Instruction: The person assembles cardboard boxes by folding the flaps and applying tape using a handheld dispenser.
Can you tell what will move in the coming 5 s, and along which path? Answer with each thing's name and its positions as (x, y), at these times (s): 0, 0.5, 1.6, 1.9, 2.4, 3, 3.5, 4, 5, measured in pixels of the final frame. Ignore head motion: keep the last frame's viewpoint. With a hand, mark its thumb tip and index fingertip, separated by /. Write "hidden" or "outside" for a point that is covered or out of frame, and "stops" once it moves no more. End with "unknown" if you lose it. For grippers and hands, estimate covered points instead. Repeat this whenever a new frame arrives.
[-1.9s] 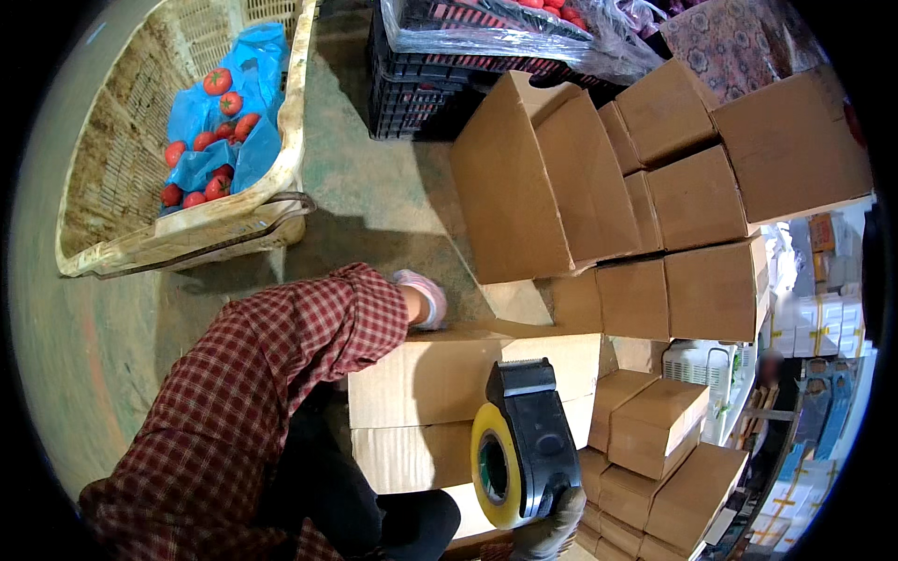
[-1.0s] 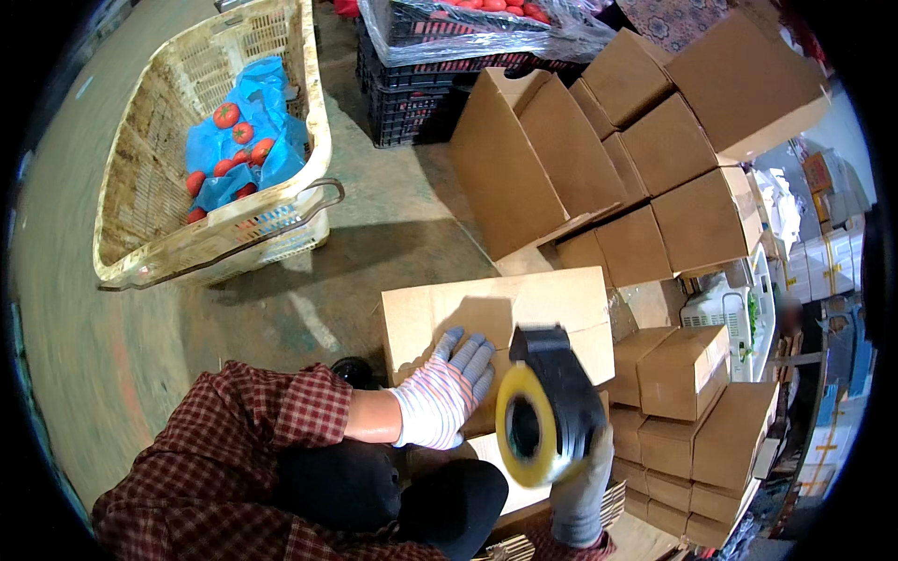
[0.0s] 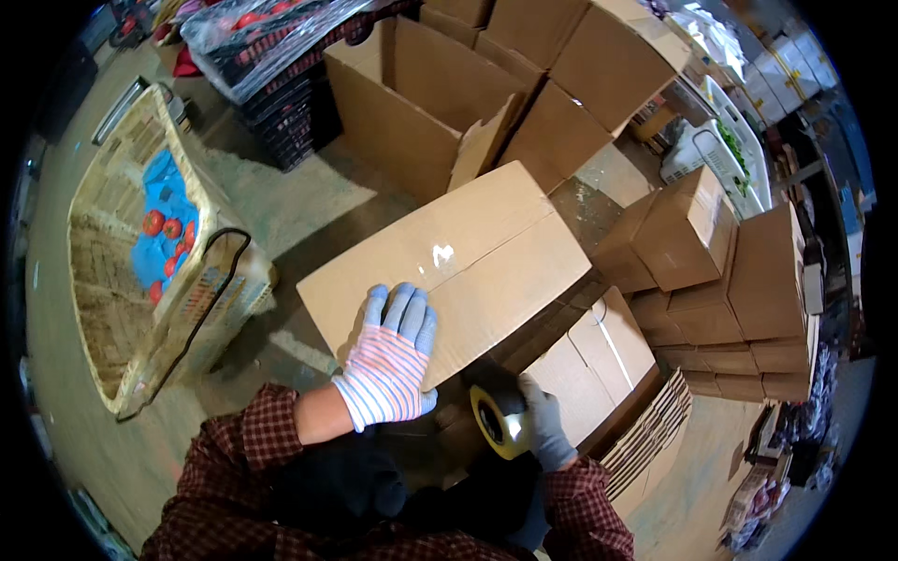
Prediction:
tape dispenser with yellowish tape roll: (500, 412) (590, 476) (561, 424) (551, 389) (615, 315) (572, 307) (588, 307) (579, 337) hidden
brown cardboard box: (446, 273) (428, 274) (332, 278) (332, 278) (332, 278) (407, 289) (403, 267) (422, 280) (421, 282)
left hand: (430, 388)/(425, 310) (353, 377)/(350, 299) (433, 369)/(467, 381) (447, 341)/(451, 351) (273, 231)/(277, 243) (332, 279)/(332, 283) (387, 342)/(362, 269) (374, 346)/(367, 273) (392, 311)/(385, 252)
right hand: (525, 379)/(513, 390) (639, 469)/(604, 463) (634, 427)/(602, 407) (640, 387)/(582, 387) (686, 287)/(657, 303) (629, 272)/(612, 289) (643, 282)/(634, 273) (646, 316)/(615, 330) (573, 328)/(590, 324)

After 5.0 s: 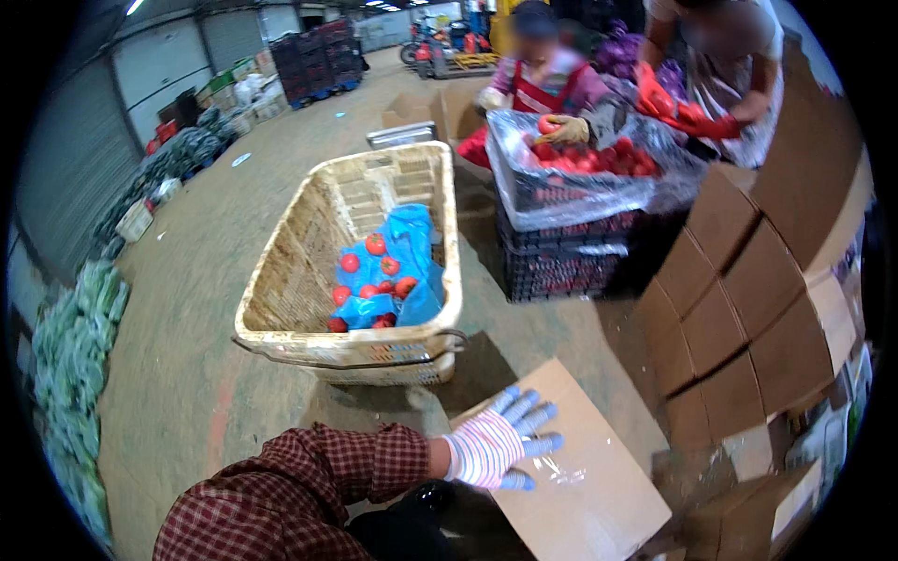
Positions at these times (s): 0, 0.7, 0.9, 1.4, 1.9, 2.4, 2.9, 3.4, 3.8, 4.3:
brown cardboard box: (568, 470) (564, 462) (561, 460) (560, 480) (628, 326) (617, 335) stops
left hand: (534, 477)/(560, 433) (560, 557)/(595, 541) (564, 512)/(590, 485) (514, 429)/(512, 405) (492, 404)/(485, 358) (565, 389)/(561, 368) (546, 471)/(550, 464) (527, 543)/(540, 534) (529, 557)/(541, 544) outside
right hand: (630, 560)/outside outside/(644, 547) (577, 517)/(621, 494) (627, 549)/(641, 540) (736, 442)/(732, 426) outside outside outside outside unknown

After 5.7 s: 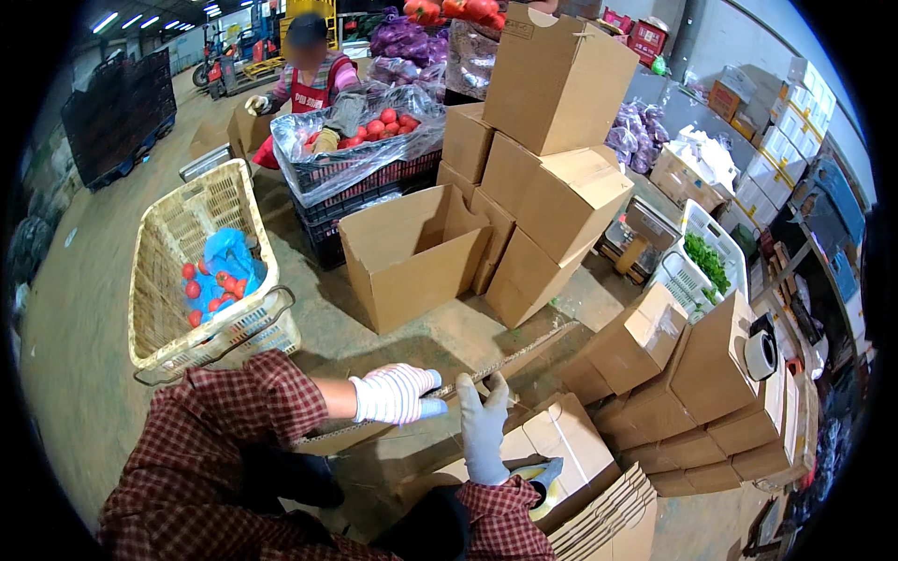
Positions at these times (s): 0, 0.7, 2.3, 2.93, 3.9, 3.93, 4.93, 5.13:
brown cardboard box: (449, 393) (427, 415) (411, 362) (411, 363) (403, 359) (402, 358) (413, 373) (407, 375)
left hand: (444, 410)/(424, 393) (440, 430)/(446, 388) (328, 363)/(318, 344) (385, 380)/(359, 348) (397, 410)/(413, 388) (397, 410)/(412, 389) (370, 352)/(366, 313) (362, 356)/(359, 314)
right hand: (464, 377)/(491, 373) (444, 400)/(477, 392) (523, 403)/(534, 405) (477, 400)/(491, 410) (490, 313)/(497, 288) (487, 316)/(493, 293) (531, 370)/(525, 372) (520, 374)/(515, 376)

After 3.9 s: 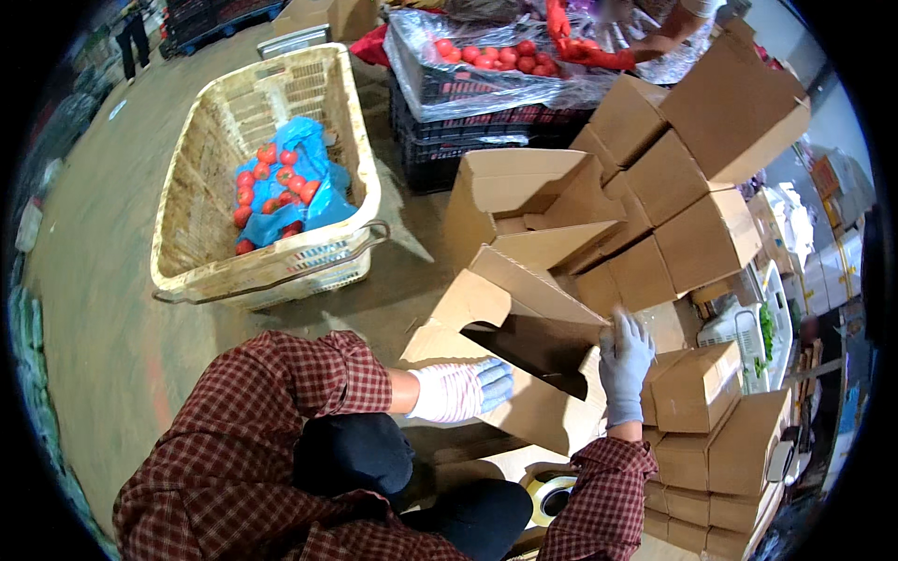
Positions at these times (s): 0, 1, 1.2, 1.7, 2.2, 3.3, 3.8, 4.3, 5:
tape dispenser with yellowish tape roll: (551, 498) (551, 498) (551, 498) (551, 498) (557, 501) (565, 458) (594, 431) (547, 371) (548, 372)
brown cardboard box: (509, 352) (510, 368) (504, 371) (514, 374) (519, 367) (514, 368) (503, 362) (477, 362) (472, 370)
left hand: (481, 404)/(503, 384) (468, 329)/(472, 279) (459, 333)/(466, 280) (488, 365)/(511, 324) (483, 356)/(508, 315) (482, 368)/(505, 320) (469, 374)/(488, 321) (470, 369)/(491, 326) (560, 267)/(557, 312)
right hand: (609, 333)/(624, 311) (615, 393)/(602, 386) (604, 393)/(592, 387) (573, 462)/(580, 462) (538, 480)/(550, 497) (596, 476)/(591, 452) (615, 475)/(615, 449) (593, 399)/(577, 382) (594, 396)/(572, 383)

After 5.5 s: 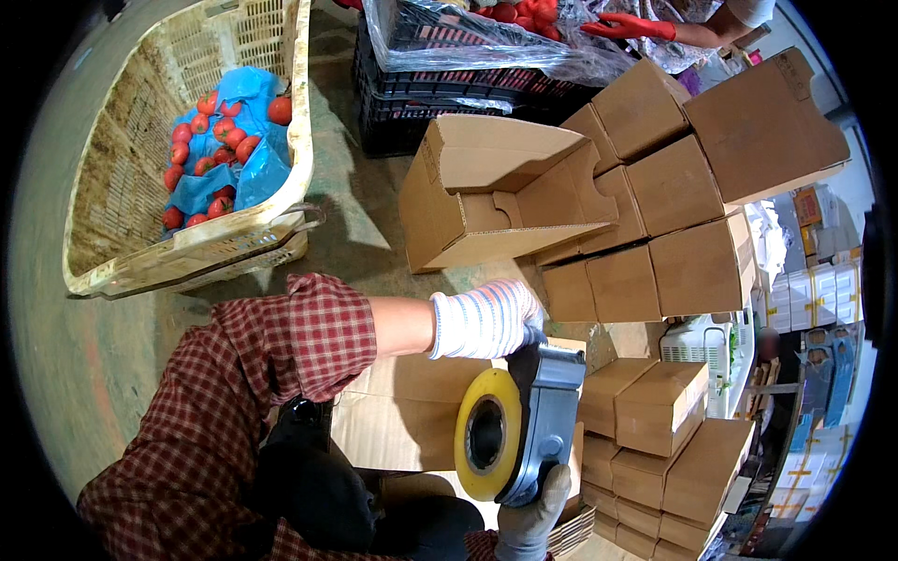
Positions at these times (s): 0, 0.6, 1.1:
tape dispenser with yellowish tape roll: (516, 424) (502, 462) (521, 417)
left hand: (522, 340)/(526, 348) (536, 283)/(520, 293) (490, 316)/(495, 311)
right hand: (565, 467)/(543, 432) (537, 513)/(526, 487) (538, 485)/(566, 448)

